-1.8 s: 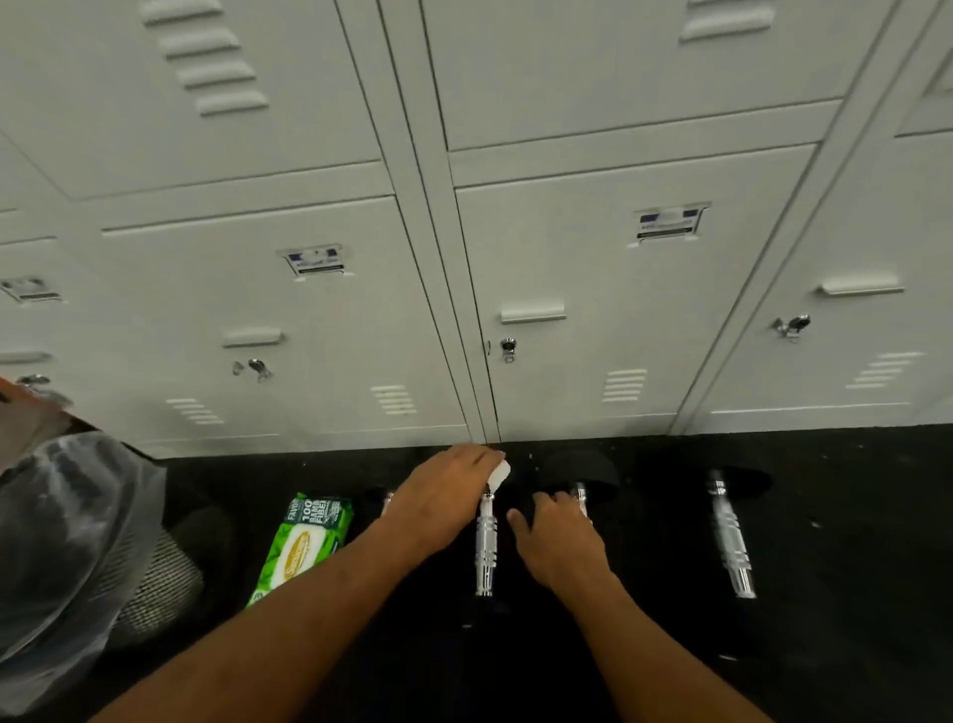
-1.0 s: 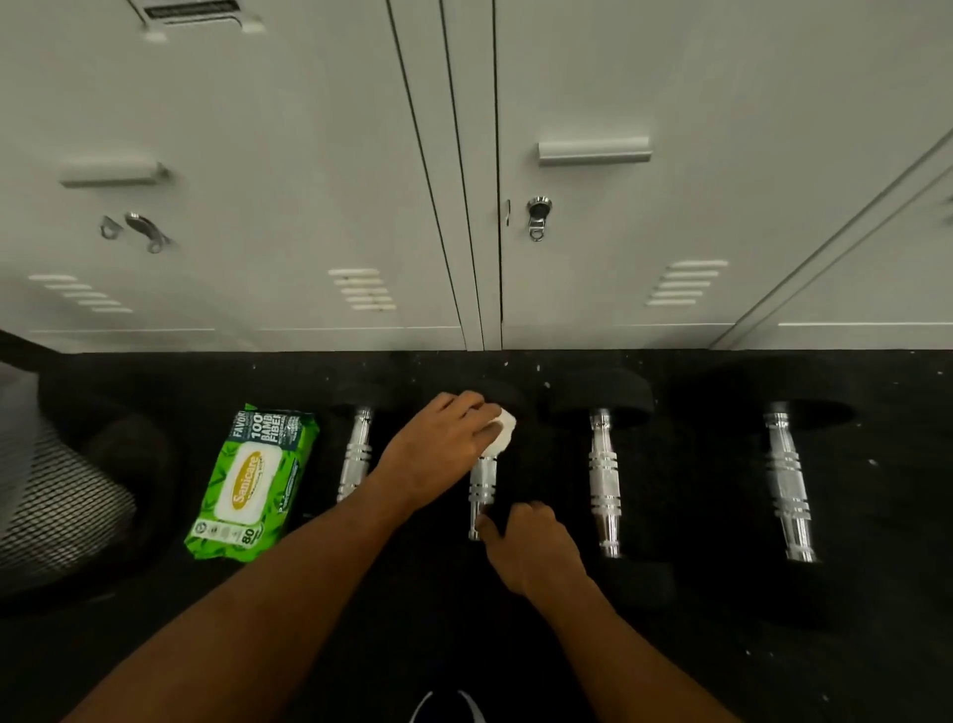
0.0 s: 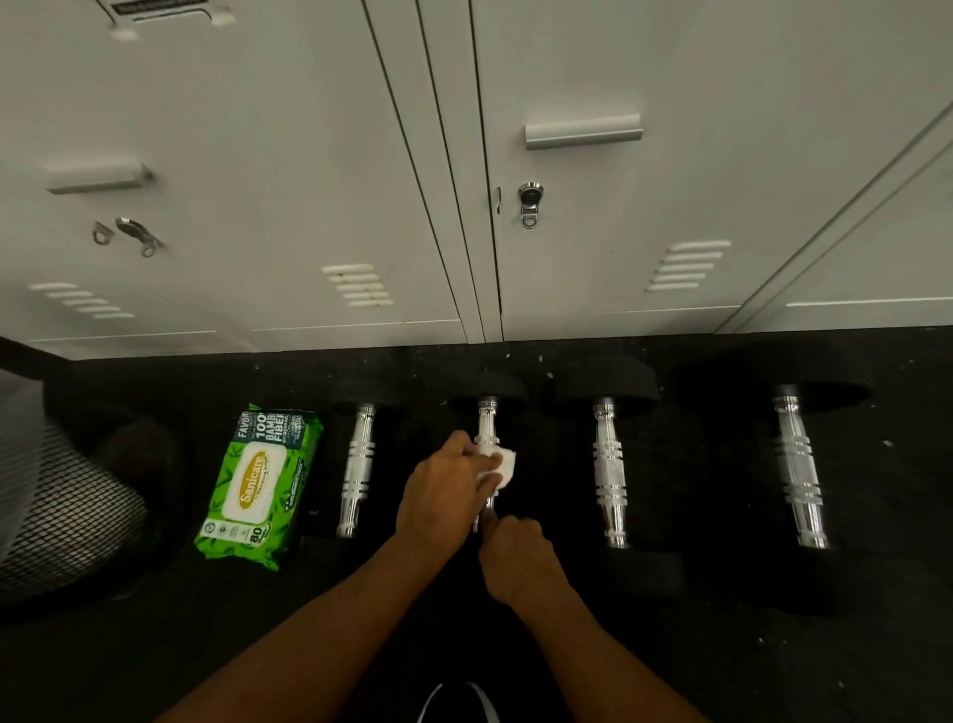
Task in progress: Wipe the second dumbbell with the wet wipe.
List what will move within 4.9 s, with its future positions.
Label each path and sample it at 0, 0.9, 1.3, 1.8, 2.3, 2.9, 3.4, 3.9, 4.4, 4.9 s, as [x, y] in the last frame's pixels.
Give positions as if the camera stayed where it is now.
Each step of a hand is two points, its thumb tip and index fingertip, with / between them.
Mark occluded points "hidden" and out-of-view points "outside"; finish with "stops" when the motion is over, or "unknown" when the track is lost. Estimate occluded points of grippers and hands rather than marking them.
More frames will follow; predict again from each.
white wet wipe: [500, 465] [500, 427] [499, 442] [504, 499] [498, 426] [501, 497] [501, 422] [487, 420] [477, 440] [474, 480]
left hand: [501, 474]/[500, 456] [489, 451]/[497, 426] [465, 469]/[505, 440] [448, 524]/[498, 511] [473, 443]/[514, 411] [474, 519]/[499, 509] [475, 456]/[509, 422] [477, 404]/[469, 416] [473, 426]/[479, 458] [469, 477]/[481, 506]

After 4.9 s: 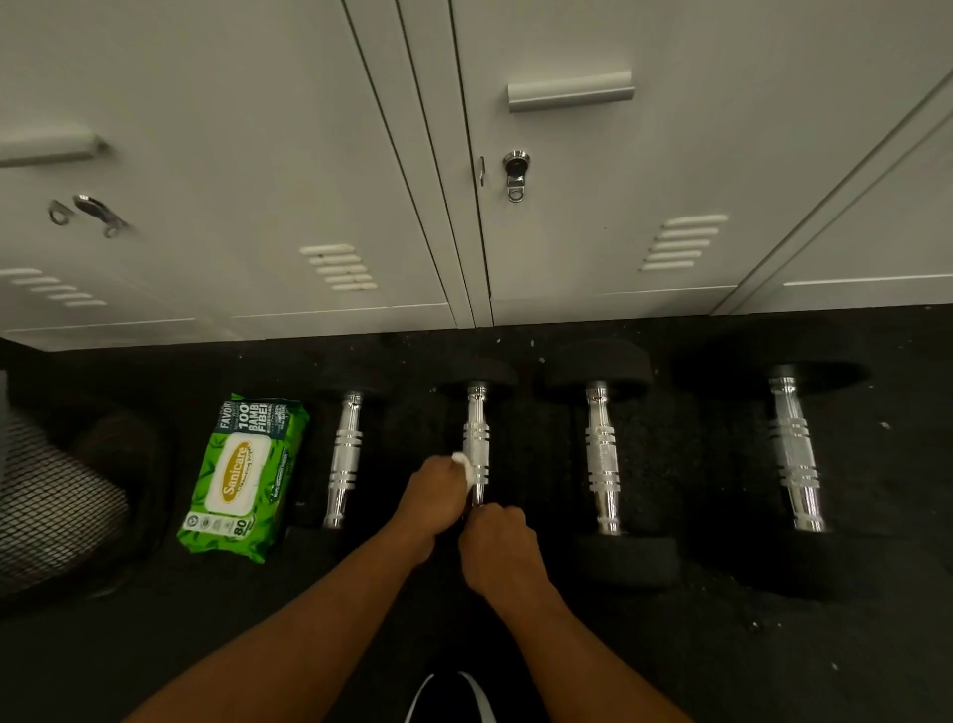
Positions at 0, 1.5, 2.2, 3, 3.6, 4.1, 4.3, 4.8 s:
white wet wipe: [463, 468] [465, 404] [460, 450] [460, 470] [481, 444] hidden hidden hidden
left hand: [458, 465]/[470, 494] [458, 398]/[470, 430] [453, 444]/[464, 474] [456, 459]/[450, 497] [465, 458]/[464, 425] [472, 435]/[503, 413] [475, 442]/[503, 420] [470, 500]/[493, 494]

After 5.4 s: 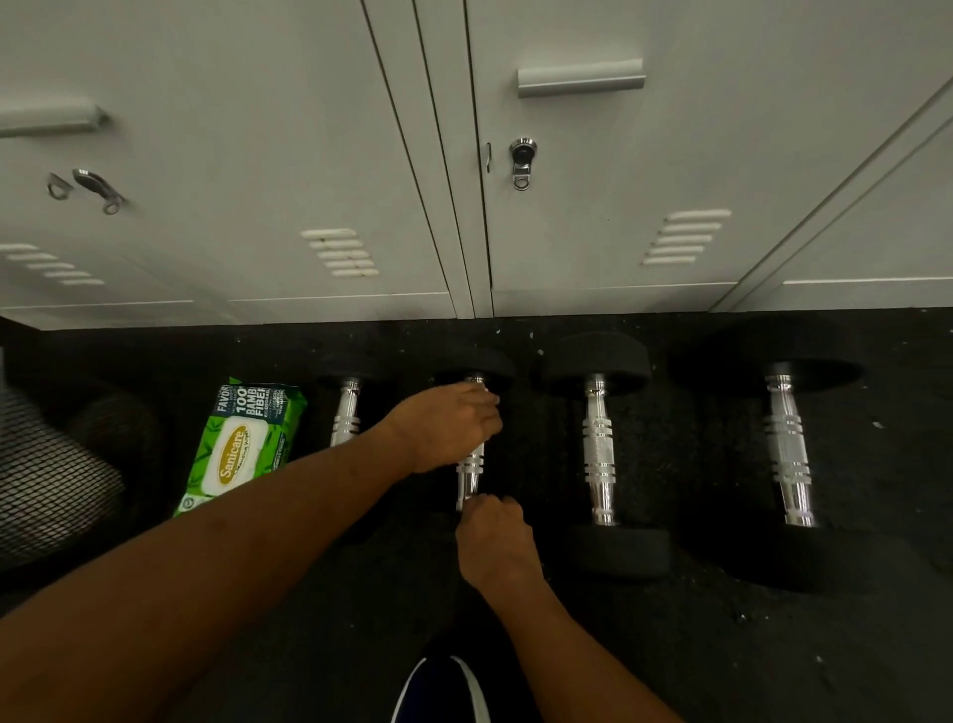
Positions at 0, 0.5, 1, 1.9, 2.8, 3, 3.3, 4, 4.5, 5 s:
white wet wipe: hidden hidden [473, 461] [469, 414] [459, 479] [460, 436] [465, 412] [459, 471] [464, 418] [457, 483]
left hand: [471, 432]/[500, 413] [462, 491]/[490, 482] [465, 449]/[495, 440] [453, 387]/[457, 405] [443, 463]/[462, 481] [450, 428]/[481, 435] [451, 401]/[485, 411] [448, 460]/[463, 473] [459, 417]/[479, 425] [449, 479]/[458, 492]

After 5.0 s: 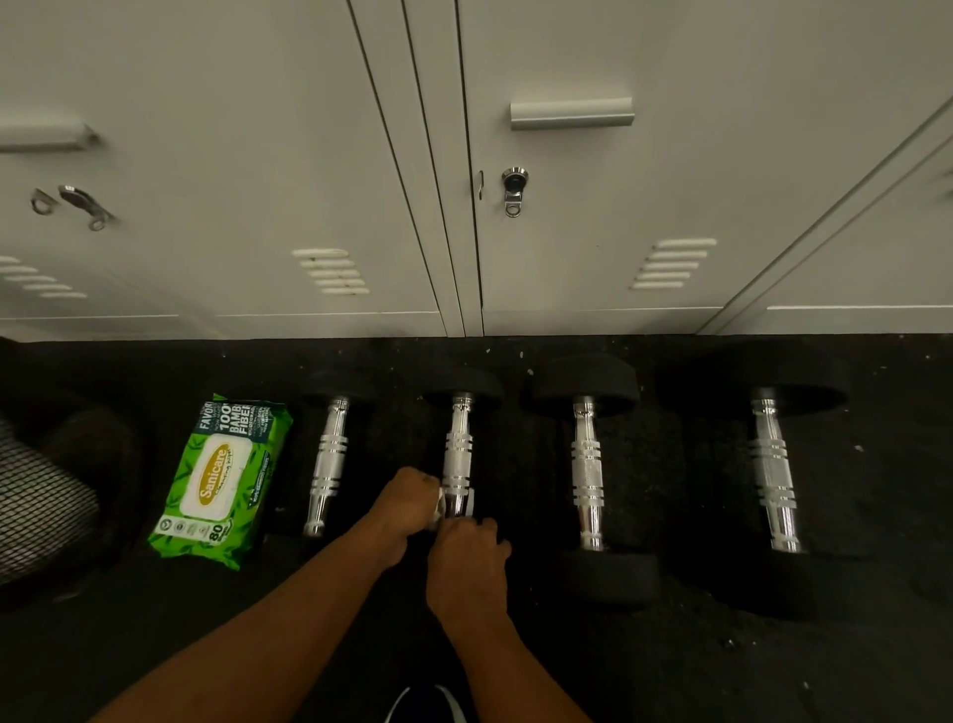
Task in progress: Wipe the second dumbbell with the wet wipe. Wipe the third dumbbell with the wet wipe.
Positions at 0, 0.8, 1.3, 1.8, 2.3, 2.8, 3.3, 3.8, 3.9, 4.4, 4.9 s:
white wet wipe: [444, 504] [446, 481] [450, 455] [446, 456] [450, 429] [443, 488] [432, 435] [686, 365] [690, 384] [619, 426] [597, 428]
left hand: [436, 500]/[445, 514] [441, 472]/[450, 502] [442, 447]/[459, 463] [448, 458]/[452, 473] [439, 431]/[468, 432] [438, 495]/[458, 504] [422, 444]/[438, 429] [645, 396]/[713, 325] [649, 405]/[713, 350] [585, 447]/[628, 430] [581, 461]/[620, 431]
right hand: [447, 556]/[451, 528] [446, 556]/[451, 528] [449, 557]/[451, 527] [444, 560]/[448, 537] [447, 556]/[456, 524] [457, 548]/[455, 525] [474, 486]/[476, 477] [714, 408]/[703, 420] [711, 431]/[701, 459] [658, 500]/[640, 505] [614, 524]/[601, 536]

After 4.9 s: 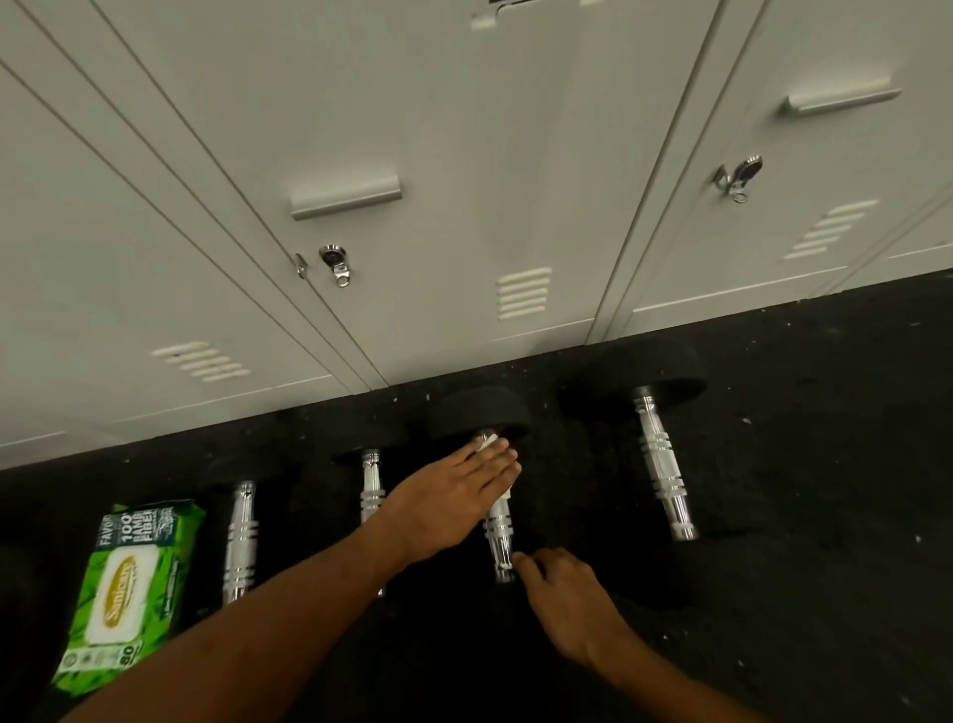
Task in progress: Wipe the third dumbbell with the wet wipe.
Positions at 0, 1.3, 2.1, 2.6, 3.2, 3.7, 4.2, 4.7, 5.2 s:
white wet wipe: [494, 459] [521, 479] [518, 527] [510, 487] [518, 525] [507, 473] [514, 526] [509, 509] [486, 467]
left hand: [483, 495]/[518, 456] [481, 479]/[528, 457] [482, 541]/[526, 531] [472, 526]/[518, 497] [474, 537]/[521, 525] [469, 485]/[515, 455] [482, 575]/[528, 553] [469, 496]/[517, 483] [453, 490]/[477, 445]
right hand: [520, 552]/[517, 565] [538, 575]/[532, 564] [546, 562]/[538, 560] [533, 573]/[528, 565] [542, 585]/[534, 591] [538, 569]/[530, 562] [530, 566]/[524, 553] [539, 582]/[532, 575] [536, 575]/[528, 563]

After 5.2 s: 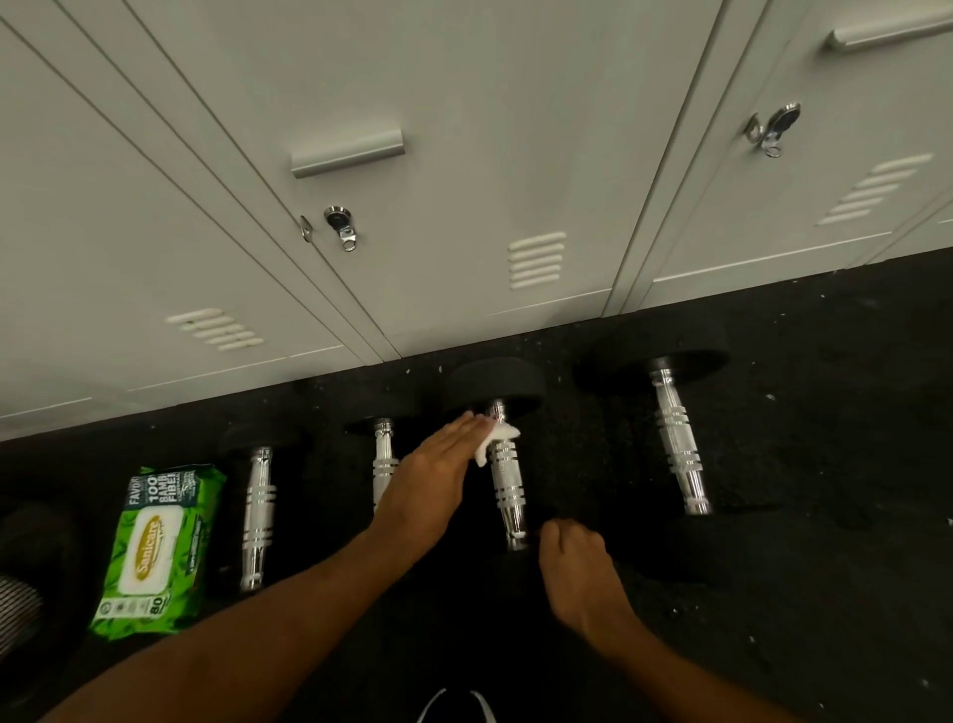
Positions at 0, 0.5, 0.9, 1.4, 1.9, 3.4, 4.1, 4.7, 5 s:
white wet wipe: [496, 438] [490, 435] [491, 453] [498, 509] [487, 418] [489, 450] [488, 433] [490, 473] [521, 447]
left hand: [463, 460]/[487, 416] [487, 423]/[504, 444] [491, 441]/[506, 474] [488, 503]/[499, 531] [479, 423]/[489, 438] [484, 442]/[495, 469] [482, 426]/[493, 452] [485, 464]/[490, 486] [483, 479]/[512, 427]

